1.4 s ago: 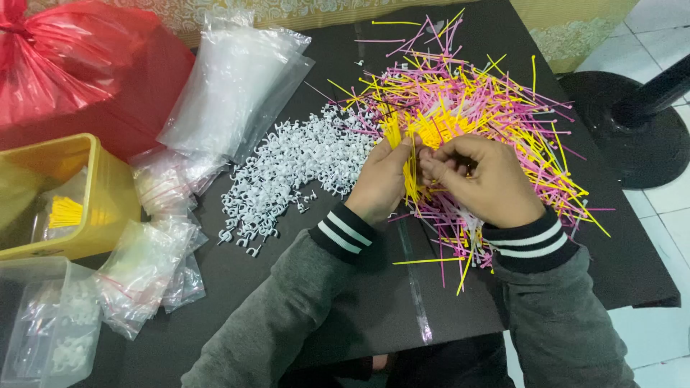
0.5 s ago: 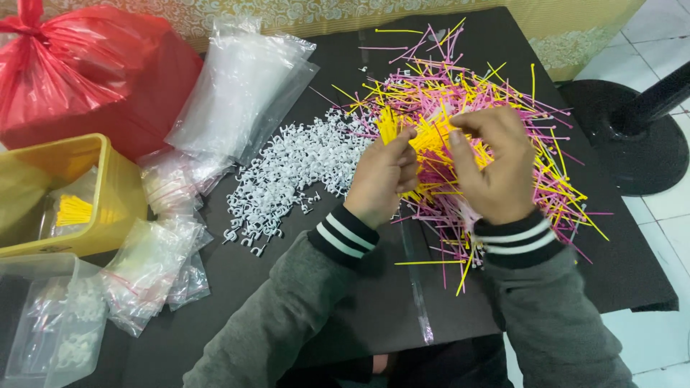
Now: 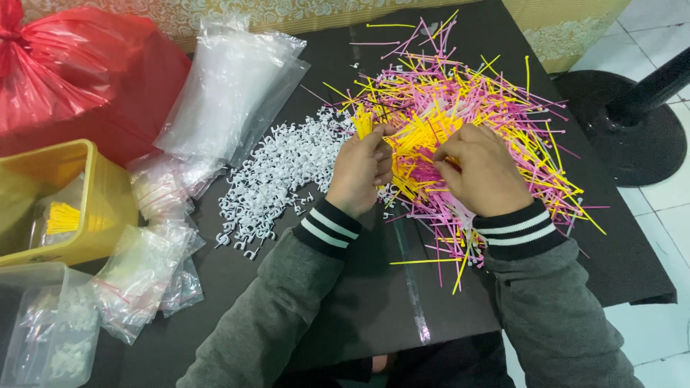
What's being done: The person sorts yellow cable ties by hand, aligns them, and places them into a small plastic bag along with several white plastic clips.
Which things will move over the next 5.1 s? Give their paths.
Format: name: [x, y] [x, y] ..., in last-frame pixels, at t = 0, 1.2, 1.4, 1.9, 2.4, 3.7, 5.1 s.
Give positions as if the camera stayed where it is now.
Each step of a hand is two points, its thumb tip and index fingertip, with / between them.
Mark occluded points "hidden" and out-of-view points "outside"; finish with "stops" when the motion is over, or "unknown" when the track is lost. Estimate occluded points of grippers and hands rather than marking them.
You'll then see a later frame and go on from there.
bundle of yellow cable ties: [369, 145] [368, 141] [375, 138] [406, 148] [402, 142] [414, 158] [382, 155]
left hand: [379, 131]/[391, 133] [378, 131]/[392, 137] [392, 132]/[398, 134] [413, 153]/[408, 150] [419, 139]/[428, 148] [434, 159]/[441, 168] [397, 139]/[409, 146]
right hand: [437, 167]/[441, 159] [445, 157]/[451, 152] [450, 151]/[454, 145] [447, 147]/[445, 124] [432, 144]/[437, 135] [456, 150]/[421, 119] [434, 189]/[435, 177]

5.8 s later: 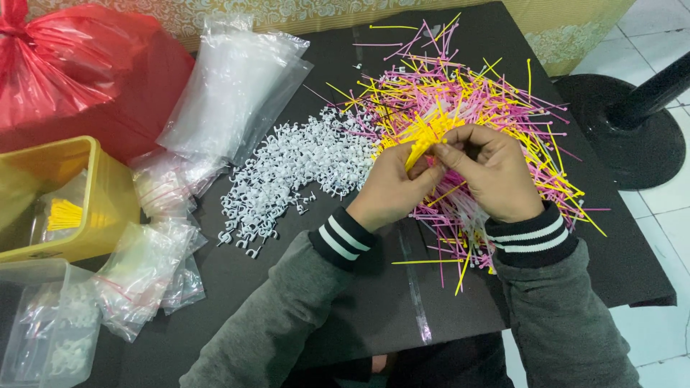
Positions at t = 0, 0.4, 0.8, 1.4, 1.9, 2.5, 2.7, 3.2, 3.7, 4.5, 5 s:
bundle of yellow cable ties: [417, 152] [394, 144] [389, 145] [400, 148] [397, 148] [404, 143] [418, 150] [412, 152] stops
left hand: [442, 166]/[448, 157] [406, 128]/[411, 151] [400, 131]/[419, 146] [413, 138]/[421, 150] [411, 139]/[420, 149] [417, 140]/[430, 147] [447, 157]/[451, 158] [425, 145]/[431, 167] [422, 143]/[434, 160] [420, 144]/[433, 154] [420, 143]/[439, 158]
right hand: [441, 152]/[441, 146] [444, 209]/[437, 187] [440, 160]/[442, 152] [492, 148]/[495, 140] [470, 177]/[476, 159] [477, 137]/[477, 129] [465, 145]/[462, 136] [473, 149]/[497, 150] [474, 151]/[485, 147] [476, 131]/[480, 131] [475, 127]/[482, 131]

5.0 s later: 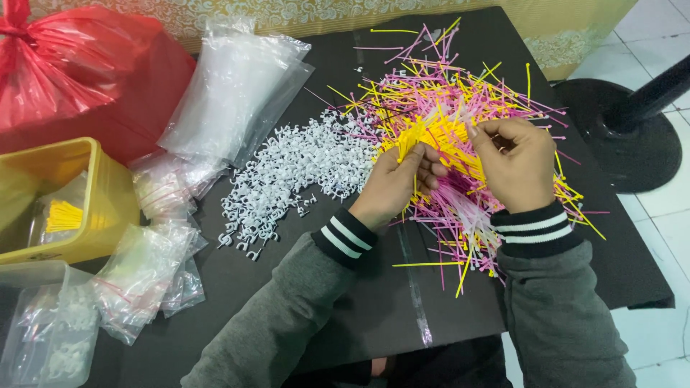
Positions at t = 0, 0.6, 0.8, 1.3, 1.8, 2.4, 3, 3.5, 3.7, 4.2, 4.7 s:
bundle of yellow cable ties: [409, 151] [408, 151] [408, 153] [403, 152] [404, 152] [411, 159] [411, 152] [395, 204] [390, 240] [333, 240] [339, 248]
left hand: [418, 146]/[436, 161] [418, 145]/[438, 159] [417, 145]/[438, 156] [417, 143]/[428, 158] [417, 145]/[429, 157] [420, 147]/[437, 156] [417, 123]/[433, 142] [410, 195]/[421, 211] [411, 219]/[408, 241] [345, 205]/[375, 195] [337, 237]/[345, 234]
right hand: [472, 130]/[479, 134] [480, 131]/[486, 132] [461, 139]/[464, 139] [459, 159]/[461, 149] [457, 145]/[464, 139] [435, 149]/[436, 142] [549, 143]/[492, 122] [480, 188]/[428, 170] [426, 191]/[375, 193] [350, 243]/[335, 236] [348, 247]/[344, 265]

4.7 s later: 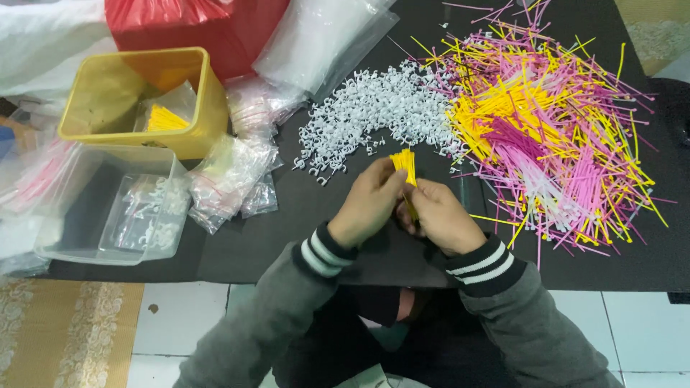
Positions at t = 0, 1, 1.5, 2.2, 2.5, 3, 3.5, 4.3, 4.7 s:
bundle of yellow cable ties: [405, 178] [402, 209] stops
left hand: [402, 172]/[407, 173] [386, 243]/[368, 207] [428, 249]/[368, 180] [384, 202]/[358, 158] [313, 86]/[308, 64] [308, 82]/[306, 69] [301, 59]/[303, 61] [307, 32]/[305, 28] [294, 30]/[297, 29]
right hand: [406, 187]/[399, 204] [414, 211]/[416, 190] [420, 178]/[404, 159] [411, 164]/[407, 145] [347, 86]/[346, 64] [322, 71]/[322, 69] [326, 65]/[337, 46] [326, 38]/[323, 36] [334, 44]/[331, 20]

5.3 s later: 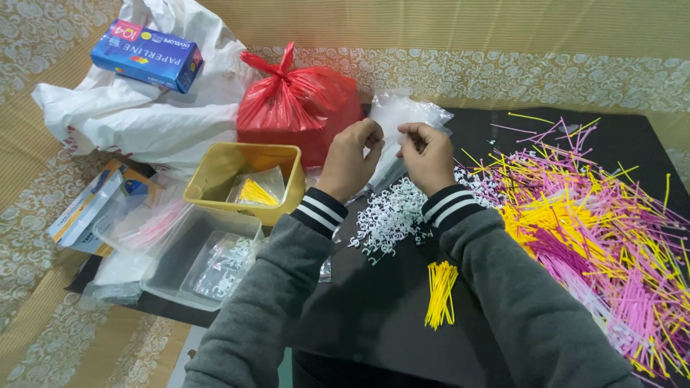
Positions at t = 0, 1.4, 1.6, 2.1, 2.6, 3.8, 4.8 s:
bundle of yellow cable ties: [440, 294] [440, 294] [440, 294] [440, 294] [456, 283] [447, 259] [461, 292]
small clear plastic bag: [395, 135] [450, 176] [446, 189] [409, 217] [399, 224] [404, 216] [410, 222]
left hand: [380, 144]/[377, 137] [442, 244]/[446, 226] [420, 238]/[427, 217] [421, 240]/[418, 226] [427, 259]/[426, 256] [438, 239]/[439, 230] [412, 215]/[413, 211]
right hand: [402, 137]/[398, 130] [451, 238]/[459, 216] [458, 232]/[459, 214] [447, 278]/[468, 260] [456, 291]/[460, 284] [448, 258]/[446, 252] [473, 263]/[474, 251]

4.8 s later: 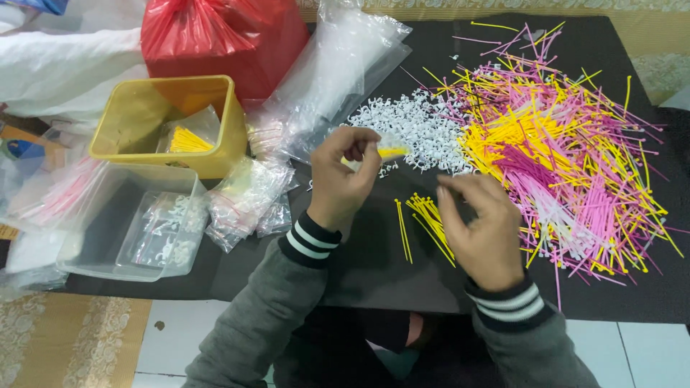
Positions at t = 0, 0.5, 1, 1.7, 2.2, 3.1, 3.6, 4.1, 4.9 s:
bundle of yellow cable ties: [431, 224] [434, 217] [428, 209] [424, 191] [423, 169] [426, 201] [428, 216] [431, 200] [365, 167]
left hand: [373, 145]/[374, 140] [397, 196]/[391, 184] [400, 192]/[397, 180] [392, 181]/[394, 173] [388, 171]/[388, 166] [385, 169]/[386, 165] [387, 179]/[387, 172] [395, 187]/[393, 178] [400, 194]/[400, 180]
right hand: [443, 191]/[443, 178] [440, 224]/[444, 219] [434, 212]/[438, 209] [406, 178]/[405, 167] [428, 162]/[432, 160] [405, 190]/[398, 171] [438, 225]/[442, 220] [443, 209]/[447, 208] [411, 188]/[412, 185]

